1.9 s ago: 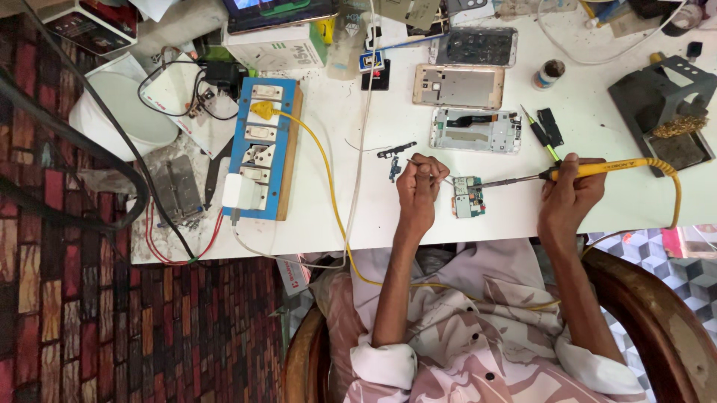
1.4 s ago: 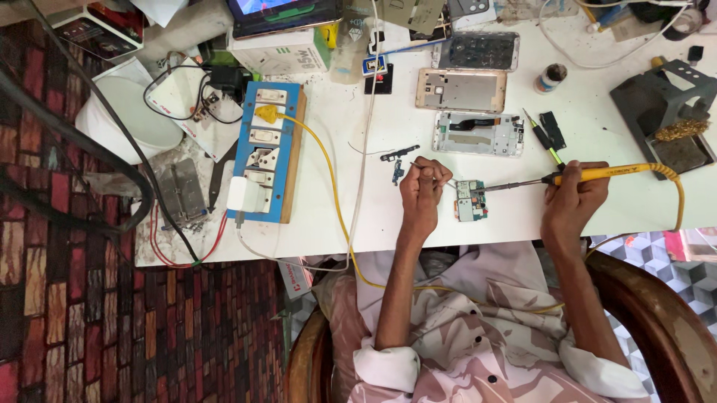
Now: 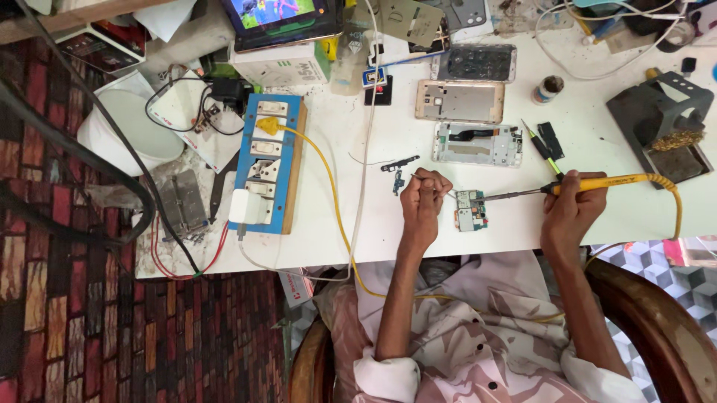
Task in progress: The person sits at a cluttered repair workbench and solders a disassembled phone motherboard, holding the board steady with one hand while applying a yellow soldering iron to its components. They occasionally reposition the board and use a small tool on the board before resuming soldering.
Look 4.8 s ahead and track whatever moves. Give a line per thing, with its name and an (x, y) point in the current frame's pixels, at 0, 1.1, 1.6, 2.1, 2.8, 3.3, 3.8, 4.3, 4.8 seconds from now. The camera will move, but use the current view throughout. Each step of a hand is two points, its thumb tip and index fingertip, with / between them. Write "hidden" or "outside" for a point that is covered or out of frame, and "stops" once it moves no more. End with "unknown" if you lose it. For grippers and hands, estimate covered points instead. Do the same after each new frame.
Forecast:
phone motherboard: (470, 210) (470, 210) (470, 210) (470, 210) (470, 210) (470, 210) (472, 208) (487, 212) (487, 212)
left hand: (428, 177)/(438, 189) (425, 179)/(434, 192) (423, 178)/(433, 191) (424, 176)/(434, 188) (424, 175)/(434, 187) (425, 174)/(434, 186) (441, 172)/(455, 185) (567, 377)/outside (526, 338)/(556, 340)

